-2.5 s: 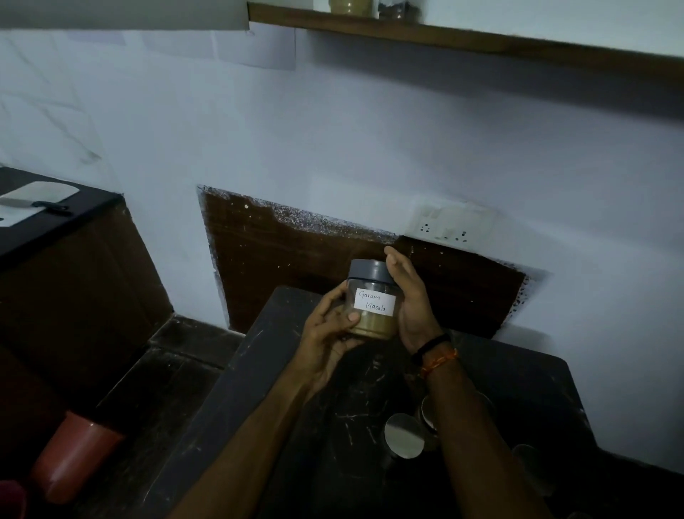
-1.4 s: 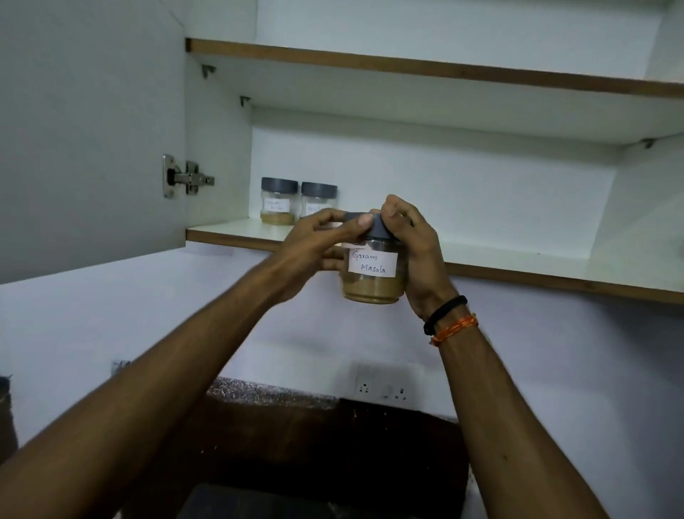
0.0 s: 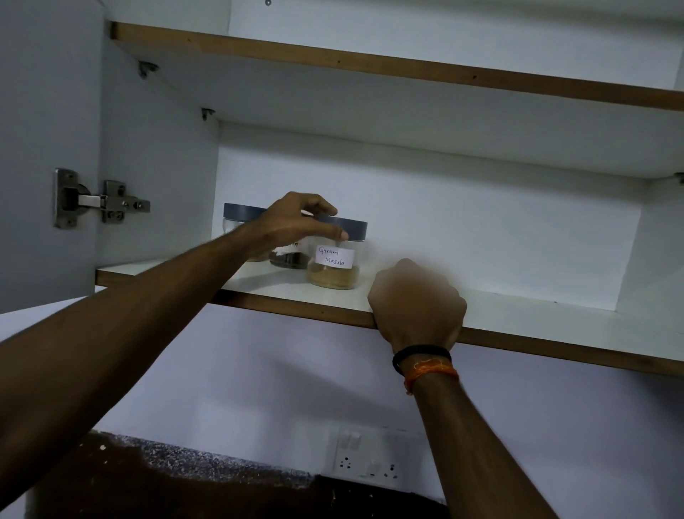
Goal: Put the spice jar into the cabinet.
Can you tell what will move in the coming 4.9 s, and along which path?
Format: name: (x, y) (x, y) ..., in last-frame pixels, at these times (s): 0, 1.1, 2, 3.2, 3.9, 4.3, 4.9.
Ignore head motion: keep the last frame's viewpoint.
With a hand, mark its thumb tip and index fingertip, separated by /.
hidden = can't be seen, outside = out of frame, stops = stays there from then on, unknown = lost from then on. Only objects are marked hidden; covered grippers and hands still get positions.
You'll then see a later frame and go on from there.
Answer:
left hand: (339, 232)/(337, 214) (340, 233)/(335, 230) (364, 277)/(368, 256) outside outside outside outside
right hand: (396, 268)/(396, 285) (393, 272)/(394, 286) (391, 285)/(397, 301) outside outside outside outside

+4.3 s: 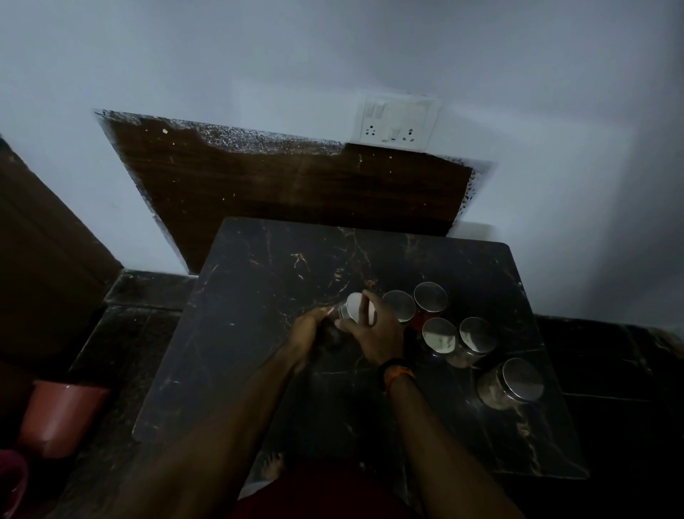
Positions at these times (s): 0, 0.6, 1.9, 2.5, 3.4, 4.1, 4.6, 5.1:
steel-lidded Black Pepper jar: (354, 312) (363, 259) outside outside outside outside outside outside
left hand: (326, 309)/(340, 313) (339, 263)/(355, 259) outside outside outside outside outside outside
right hand: (337, 319)/(363, 291) (375, 242)/(385, 222) outside outside outside outside outside outside

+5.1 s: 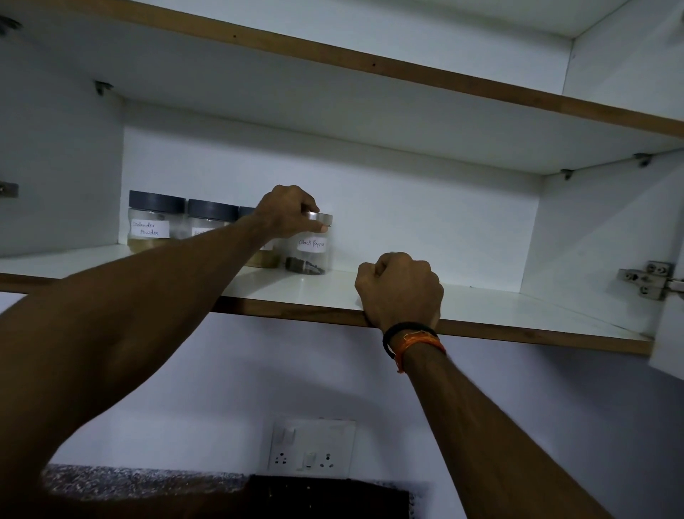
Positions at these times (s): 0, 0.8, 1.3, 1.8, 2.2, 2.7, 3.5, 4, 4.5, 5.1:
left hand: (323, 227)/(312, 215) (322, 226)/(312, 206) (329, 272)/(328, 245) (339, 450)/(341, 407) outside outside outside outside outside outside
right hand: (373, 262)/(377, 284) (376, 262)/(379, 286) (374, 278)/(380, 299) (365, 420)/(367, 368) outside outside outside outside outside outside

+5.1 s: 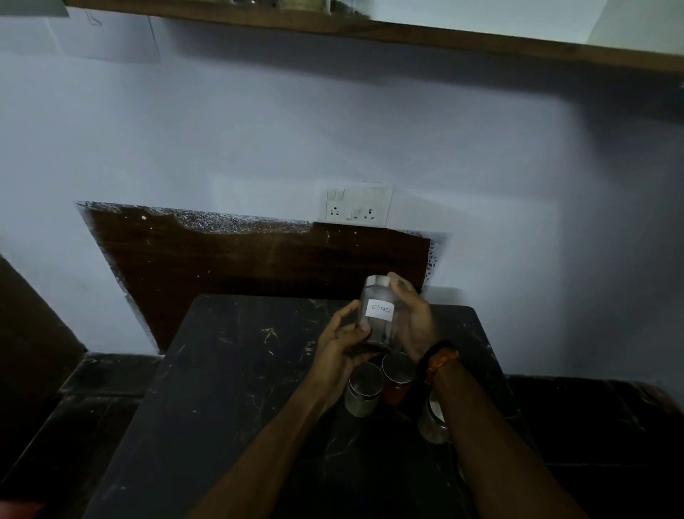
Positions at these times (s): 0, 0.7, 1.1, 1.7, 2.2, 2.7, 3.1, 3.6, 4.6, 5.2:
steel-lidded Cloves jar: (379, 311) (415, 157) (444, 36) outside outside outside outside outside outside outside
left hand: (370, 327)/(362, 305) (401, 182)/(389, 143) (423, 81)/(410, 21) outside outside outside outside outside outside outside
right hand: (391, 282)/(388, 276) (435, 112)/(422, 111) outside outside outside outside outside outside outside (458, 1)/(461, 46)

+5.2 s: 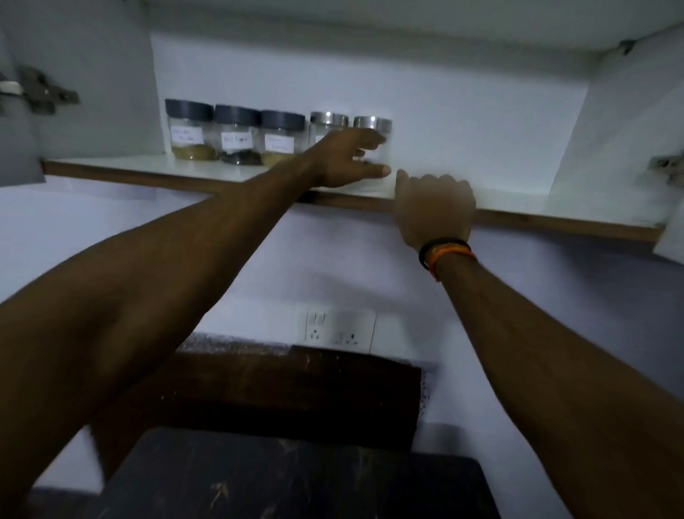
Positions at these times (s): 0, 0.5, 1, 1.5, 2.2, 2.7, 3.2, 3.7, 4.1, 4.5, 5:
steel-lidded Fennel jar: hidden outside outside outside outside outside (331, 471) (353, 419) (373, 396) (390, 332) (419, 209)
left hand: (387, 172)/(378, 140) (379, 240)/(384, 212) (351, 430)/(363, 408) outside outside outside (309, 482)/(333, 473) (357, 451)/(334, 403) (366, 436)/(349, 372) (386, 377)/(363, 307) (411, 256)/(389, 186)
right hand: (408, 176)/(417, 208) (398, 262)/(409, 208) (372, 442)/(372, 416) outside outside outside/(315, 496) (347, 456)/(342, 407) (356, 386)/(371, 362) (395, 360)/(374, 354) (415, 296)/(397, 290) (452, 169)/(427, 173)

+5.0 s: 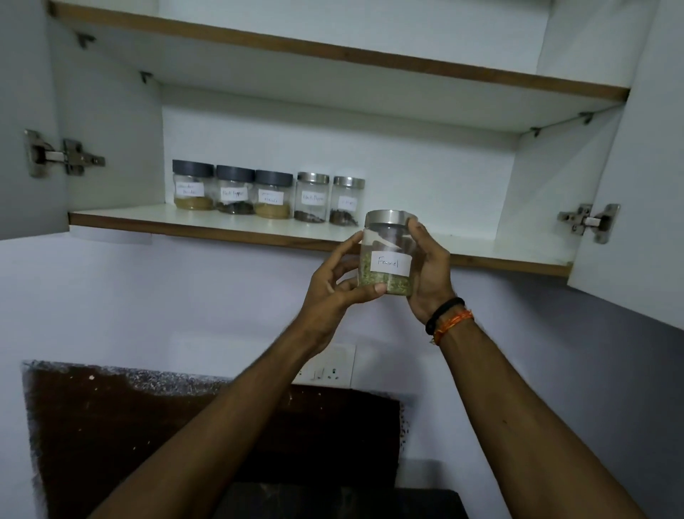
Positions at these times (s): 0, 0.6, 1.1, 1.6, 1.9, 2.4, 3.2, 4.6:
steel-lidded Fennel jar: (387, 253) (406, 216) (416, 213) (413, 210) (397, 196) (392, 211) (385, 207) (392, 229)
left hand: (382, 289)/(364, 235) (401, 242)/(384, 199) (424, 182)/(412, 192) (424, 185)/(411, 189) (411, 173)/(392, 172) (399, 196)/(384, 188) (394, 196)/(389, 184) (445, 325)/(448, 300)
right hand: (409, 223)/(393, 225) (427, 188)/(416, 186) (440, 182)/(432, 172) (444, 177)/(426, 172) (438, 205)/(428, 213) (435, 220)/(435, 229) (435, 219)/(433, 228) (455, 328)/(452, 302)

